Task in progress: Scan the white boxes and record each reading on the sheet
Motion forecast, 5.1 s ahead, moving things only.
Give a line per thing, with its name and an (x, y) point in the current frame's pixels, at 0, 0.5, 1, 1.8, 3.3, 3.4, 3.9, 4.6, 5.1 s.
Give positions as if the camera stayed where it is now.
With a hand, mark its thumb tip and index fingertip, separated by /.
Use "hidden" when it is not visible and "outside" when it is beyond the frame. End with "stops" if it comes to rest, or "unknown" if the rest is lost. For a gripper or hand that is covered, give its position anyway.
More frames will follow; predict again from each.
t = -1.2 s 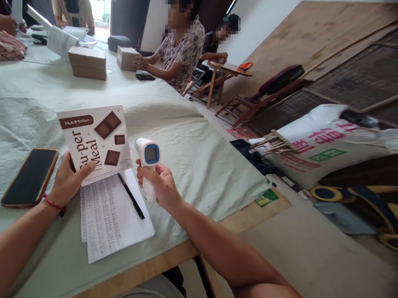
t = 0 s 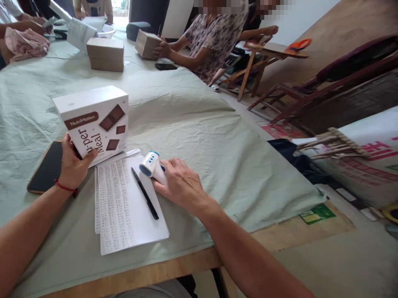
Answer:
black pen: (146, 194) (141, 185) (168, 195) (165, 190) (164, 188) (163, 189) (164, 189) (165, 189) (167, 187)
left hand: (101, 150)/(80, 138) (101, 159)/(83, 150) (131, 214)/(128, 171) stops
right hand: (157, 177)/(159, 168) (144, 188)/(133, 179) (147, 184)/(139, 179) (137, 187)/(138, 188) (138, 187)/(137, 190) (137, 187)/(137, 190) (139, 187)/(139, 189) (140, 187)/(139, 190) (141, 185)/(142, 188)

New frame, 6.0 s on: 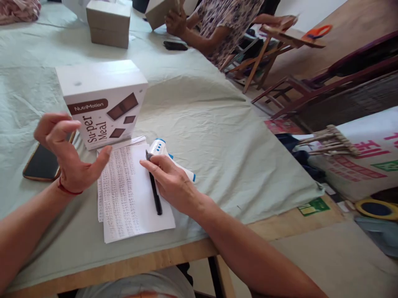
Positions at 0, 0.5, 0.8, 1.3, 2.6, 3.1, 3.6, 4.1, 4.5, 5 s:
white NutriMotion Super Meal box: (103, 105) (98, 99) (107, 106) (116, 119) (113, 115) (112, 113) (96, 100) (101, 104) (104, 106) (104, 106)
white and blue infrared thermometer: (164, 154) (163, 156) (170, 144) (151, 160) (193, 146) (221, 138) (170, 153) (162, 159) stops
black pen: (154, 184) (150, 186) (150, 186) (150, 186) (150, 186) (150, 186) (150, 186) (150, 186) (155, 181) (180, 186)
left hand: (110, 149)/(80, 117) (97, 132)/(77, 112) (101, 133)/(95, 128) (110, 139)/(100, 130) (115, 138)/(104, 131) (114, 136)/(102, 130) (108, 134)/(79, 120) unknown
right hand: (155, 170)/(138, 164) (158, 166)/(161, 146) (166, 153)/(169, 154) (143, 169)/(146, 175) (166, 157)/(160, 159) (170, 155)/(168, 157) (162, 163)/(170, 165) (150, 171)/(150, 165) (151, 174)/(137, 167) (154, 170)/(142, 170)

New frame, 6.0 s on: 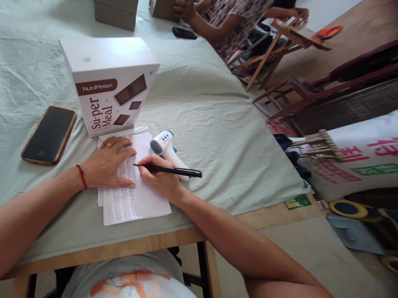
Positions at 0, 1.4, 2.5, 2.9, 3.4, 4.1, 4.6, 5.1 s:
white NutriMotion Super Meal box: (111, 88) (111, 88) (111, 88) (111, 88) (111, 88) (104, 85) (124, 101) (120, 98)
white and blue infrared thermometer: (167, 149) (167, 149) (167, 149) (167, 149) (167, 149) (167, 149) (167, 149) (169, 140)
black pen: (168, 170) (170, 169) (173, 167) (172, 168) (155, 178) (147, 177) (149, 174) (149, 174)
left hand: (131, 184)/(134, 155) (131, 184)/(133, 155) (131, 184)/(134, 155) (131, 184)/(134, 155) (131, 185)/(133, 154) (107, 123)/(81, 96) (109, 124)/(80, 95) (118, 125)/(102, 109)
right hand: (143, 167)/(139, 167) (143, 168)/(141, 168) (145, 166)/(145, 168) (146, 168)/(145, 169) (150, 162)/(136, 155) (133, 190)/(135, 159) (132, 187)/(135, 160) (167, 153)/(171, 153)

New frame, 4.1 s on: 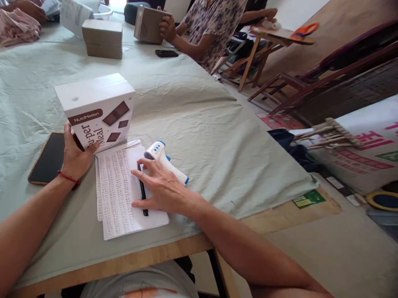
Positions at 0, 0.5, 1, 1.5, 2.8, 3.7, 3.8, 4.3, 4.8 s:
white NutriMotion Super Meal box: (98, 113) (115, 124) (111, 123) (112, 125) (110, 123) (108, 123) (108, 124) (106, 125) (92, 114)
white and blue infrared thermometer: (163, 159) (163, 159) (159, 153) (140, 163) (138, 162) (167, 151) (166, 151) (159, 153) (156, 154)
left hand: (103, 143)/(79, 124) (104, 146)/(78, 124) (110, 146)/(98, 133) (110, 148)/(97, 134) (110, 147)/(97, 134) (108, 145)/(98, 134) (108, 145)/(97, 134) (109, 145)/(98, 138) (100, 140)/(85, 128)
right hand: (133, 203)/(131, 173) (131, 200)/(131, 174) (162, 164)/(166, 164) (136, 175)/(139, 178) (133, 174)/(137, 175) (159, 165)/(156, 163) (158, 165)/(157, 163) (164, 169)/(160, 162) (154, 164)/(161, 160)

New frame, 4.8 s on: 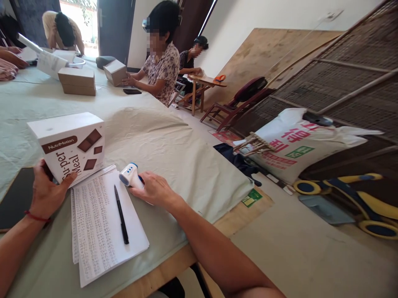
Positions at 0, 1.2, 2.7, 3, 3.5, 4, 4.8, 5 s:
black pen: (121, 215) (151, 213) (138, 200) stops
left hand: (77, 172)/(62, 162) (109, 210)/(106, 188) (135, 264)/(146, 246) (135, 260)/(148, 245) (140, 258)/(148, 243) (139, 257)/(150, 245) (144, 274)/(153, 249) (144, 275)/(151, 246)
right hand: (132, 188)/(138, 184) (123, 199)/(122, 192) (118, 201)/(112, 200) (118, 190)/(108, 194) (113, 197)/(107, 196) (114, 198)/(109, 196) (116, 198)/(115, 196) (116, 200)/(116, 198)

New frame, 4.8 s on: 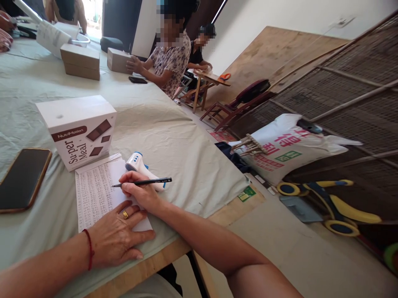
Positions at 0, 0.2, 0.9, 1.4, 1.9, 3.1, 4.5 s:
black pen: (143, 183) (143, 185) (152, 186) (150, 188) (152, 187) (151, 188) (154, 186)
left hand: (148, 257)/(156, 235) (148, 258)/(155, 232) (146, 272)/(155, 231) stops
right hand: (122, 185)/(121, 183) (122, 188)/(122, 185) (126, 191)/(128, 194) (124, 193)/(127, 197) (127, 192)/(128, 196) (127, 193)/(129, 197) (129, 190)/(132, 195)

